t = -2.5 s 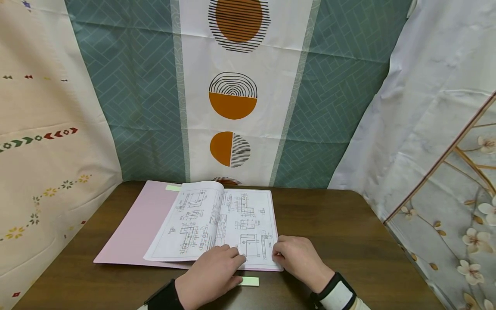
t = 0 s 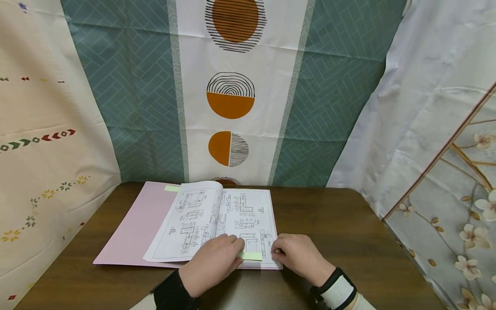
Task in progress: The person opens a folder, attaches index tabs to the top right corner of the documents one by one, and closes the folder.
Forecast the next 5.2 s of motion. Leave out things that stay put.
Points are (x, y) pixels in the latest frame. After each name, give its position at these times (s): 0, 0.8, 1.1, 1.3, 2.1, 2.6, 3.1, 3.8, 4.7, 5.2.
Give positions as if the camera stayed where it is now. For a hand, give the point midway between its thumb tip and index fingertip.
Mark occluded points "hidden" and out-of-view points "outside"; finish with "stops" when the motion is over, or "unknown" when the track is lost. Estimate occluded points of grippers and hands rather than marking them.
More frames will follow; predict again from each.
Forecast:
green index tab pad: (250, 256) (252, 237) (251, 236) (251, 236) (250, 238) (251, 239) (251, 240) (253, 245) (245, 247) (245, 266)
left hand: (238, 259) (242, 239) (243, 240) (243, 240) (243, 241) (244, 242) (244, 244) (245, 248) (238, 250) (238, 268)
right hand: (270, 257) (254, 239) (253, 241) (252, 240) (253, 241) (253, 238) (254, 240) (255, 238) (259, 232) (261, 231)

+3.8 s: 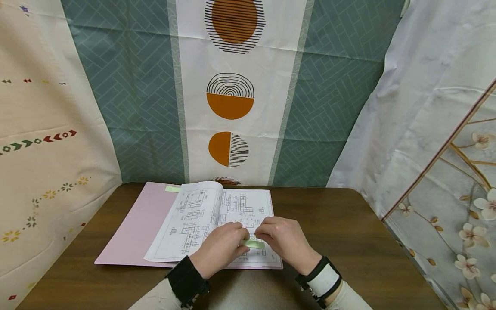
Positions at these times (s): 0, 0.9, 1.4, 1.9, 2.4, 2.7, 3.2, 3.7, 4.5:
green index tab pad: (253, 245) (245, 247) (245, 265) (247, 274) stops
single green index tab: (253, 239) (253, 231) (256, 230) (257, 229) (256, 230) (256, 230) (259, 228) (264, 222) (269, 210)
left hand: (245, 248) (238, 249) (238, 268) (239, 277) (238, 281) (238, 282) (240, 259) (238, 252) (237, 251)
right hand: (255, 238) (259, 232) (261, 231) (261, 231) (261, 231) (261, 232) (263, 230) (268, 224) (275, 210)

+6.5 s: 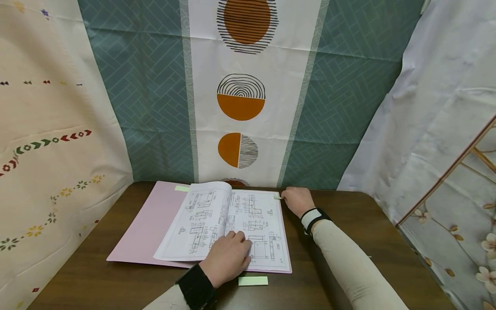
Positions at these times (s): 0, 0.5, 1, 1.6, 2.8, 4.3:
left hand: (248, 254) (248, 255) (247, 255) (257, 237) (273, 210) (274, 207)

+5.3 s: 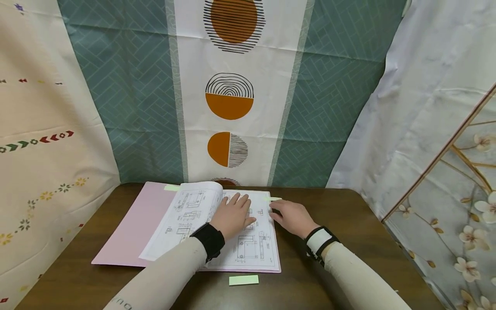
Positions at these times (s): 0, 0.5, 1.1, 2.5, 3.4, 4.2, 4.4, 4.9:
left hand: (250, 211) (239, 226) (208, 242) (128, 234) (109, 240) (104, 235) (102, 227) (110, 207)
right hand: (268, 213) (262, 244) (262, 274) (267, 271) stops

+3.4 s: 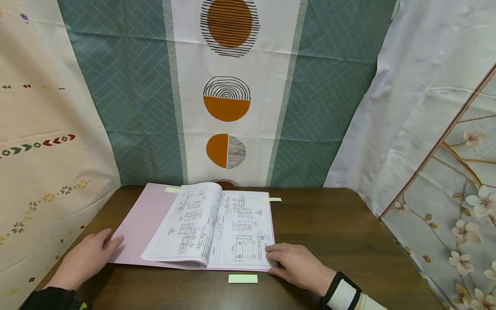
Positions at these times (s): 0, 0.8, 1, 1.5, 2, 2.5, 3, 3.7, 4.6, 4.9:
pink folder with documents: (197, 227) (197, 226) (197, 225) (198, 223) (205, 220) (219, 221) (229, 222) (238, 222) (241, 228) (239, 229)
left hand: (111, 240) (105, 236) (103, 228) (111, 207) (142, 195) (186, 200) (208, 212) (223, 234) (228, 248) (228, 250)
right hand: (266, 268) (266, 267) (267, 267) (266, 267) (266, 268) (266, 268) (267, 268) (266, 267) (275, 250) (268, 258)

